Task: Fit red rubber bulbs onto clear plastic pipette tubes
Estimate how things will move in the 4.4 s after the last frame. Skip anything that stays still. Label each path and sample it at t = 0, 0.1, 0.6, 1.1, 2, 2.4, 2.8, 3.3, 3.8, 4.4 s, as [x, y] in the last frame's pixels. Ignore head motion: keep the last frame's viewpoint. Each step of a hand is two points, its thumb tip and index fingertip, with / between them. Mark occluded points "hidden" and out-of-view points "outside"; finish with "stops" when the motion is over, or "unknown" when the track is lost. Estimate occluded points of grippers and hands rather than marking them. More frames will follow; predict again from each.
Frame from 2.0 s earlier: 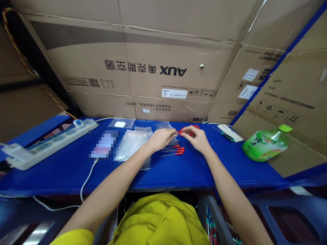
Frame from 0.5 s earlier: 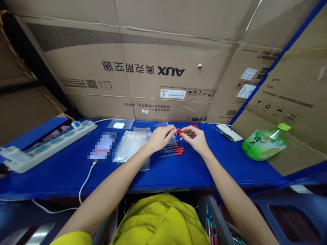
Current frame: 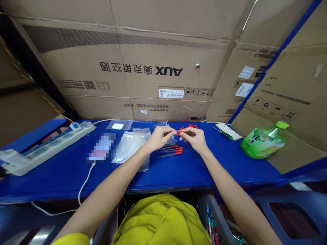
left hand: [177, 132]/[178, 137] [178, 132]/[178, 138] [177, 134]/[177, 138] [175, 132]/[176, 133] [175, 133]/[177, 135] [175, 133]/[178, 134] [175, 132]/[175, 129] [174, 130]/[175, 134] stops

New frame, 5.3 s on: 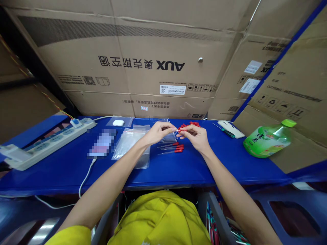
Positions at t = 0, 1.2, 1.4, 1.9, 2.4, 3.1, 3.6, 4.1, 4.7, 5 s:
red rubber bulb: [180, 130] [181, 129] [181, 129] [180, 130] [180, 129] [174, 141] [175, 144] [178, 145] [175, 145] [176, 144]
clear plastic pipette tube: [171, 129] [171, 128] [171, 128] [171, 128] [172, 129] [166, 142] [166, 146] stops
left hand: [177, 130]/[177, 133] [176, 128]/[176, 131] [177, 128]/[176, 132] [176, 129]/[176, 132] [178, 127]/[177, 131] [172, 138]/[170, 141] [168, 143]/[171, 142] [168, 144]/[168, 144] [169, 136]/[171, 136] [170, 135]/[174, 133]
right hand: [181, 132]/[181, 131] [182, 131]/[182, 130] [182, 131]/[182, 130] [181, 132]/[182, 132] [183, 130]/[182, 129] [176, 140]/[176, 140] [178, 142]/[176, 144] [181, 136]/[180, 138] [177, 145]/[180, 145] [178, 144]/[177, 144]

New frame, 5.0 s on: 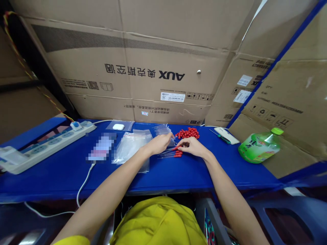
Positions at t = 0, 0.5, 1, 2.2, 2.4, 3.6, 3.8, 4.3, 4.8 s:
red rubber bulb: hidden hidden hidden [190, 127] [185, 128] [179, 133] [178, 135] [177, 136] [178, 133]
left hand: [170, 140]/[173, 138] [171, 137]/[170, 139] [172, 139]/[171, 140] [173, 136]/[171, 137] [174, 133]/[172, 138] [176, 133]/[178, 136] [176, 134]/[177, 137] [175, 137]/[177, 138] [174, 133]/[176, 134]
right hand: [177, 148]/[177, 148] [178, 145]/[177, 144] [193, 131]/[191, 122] [192, 125]/[191, 125] [187, 128]/[188, 129] [180, 134]/[184, 134] [179, 136]/[183, 135] [177, 139]/[179, 138] [180, 136]/[180, 132]

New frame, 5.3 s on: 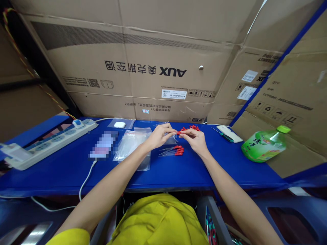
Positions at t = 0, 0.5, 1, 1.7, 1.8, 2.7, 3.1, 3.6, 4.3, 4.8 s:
red rubber bulb: [179, 133] [180, 132] [174, 143] [174, 146] stops
clear plastic pipette tube: [171, 133] [172, 134] [167, 144] [167, 148] stops
red rubber bulb: hidden hidden hidden hidden hidden [192, 128] [179, 132] stops
left hand: [176, 133]/[179, 134] [179, 132]/[178, 136] [168, 145]/[167, 146] [168, 144]/[169, 145] [168, 145]/[169, 146] [166, 135]/[173, 133] [172, 129]/[171, 133] [177, 131]/[176, 135] [177, 130]/[178, 134] [178, 130]/[179, 132]
right hand: [181, 135]/[181, 133] [182, 132]/[181, 132] [177, 142]/[176, 144] [177, 141]/[176, 144] [180, 137]/[179, 139] [194, 129]/[192, 127] [182, 133]/[181, 134] stops

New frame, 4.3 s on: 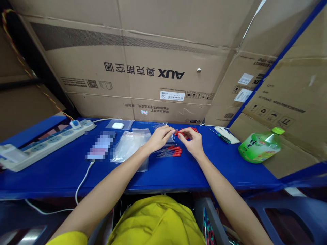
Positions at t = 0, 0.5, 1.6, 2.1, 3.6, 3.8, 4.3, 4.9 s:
red rubber bulb: [177, 133] [177, 133] [176, 133] [176, 134] [177, 134] [177, 134] [177, 134] [171, 145]
clear plastic pipette tube: [171, 133] [170, 133] [168, 134] [169, 135] [168, 133] [168, 133] [169, 134] [164, 147]
left hand: [175, 131]/[176, 136] [175, 132]/[177, 134] [173, 134]/[177, 133] [173, 135]/[177, 133] [175, 133]/[176, 135] [176, 132]/[176, 134] [175, 134]/[174, 136] [165, 146]/[165, 147]
right hand: [179, 135]/[179, 133] [179, 135]/[180, 134] [178, 134]/[179, 134] [177, 135]/[178, 135] [178, 136]/[178, 135] [179, 135]/[179, 133] [178, 135]/[177, 133] [177, 145]/[174, 144]

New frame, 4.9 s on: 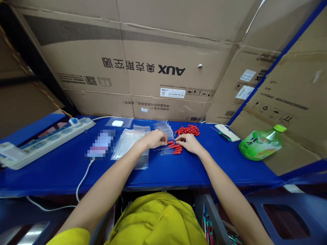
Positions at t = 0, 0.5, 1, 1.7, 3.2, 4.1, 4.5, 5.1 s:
red rubber bulb: hidden hidden hidden hidden [198, 128] [180, 128] [177, 130] [177, 131]
left hand: [166, 144]/[165, 145] [166, 142]/[169, 141] [167, 142]/[167, 142] [170, 136]/[171, 132] [173, 132]/[172, 133] [173, 130]/[173, 133] [175, 129]/[174, 134] [175, 132]/[177, 133]
right hand: [177, 142]/[174, 142] [177, 140]/[176, 141] [176, 138]/[177, 138] [178, 134]/[179, 134] [197, 129]/[195, 127] [180, 130]/[183, 129] [178, 132]/[180, 132] [178, 134]/[180, 134]

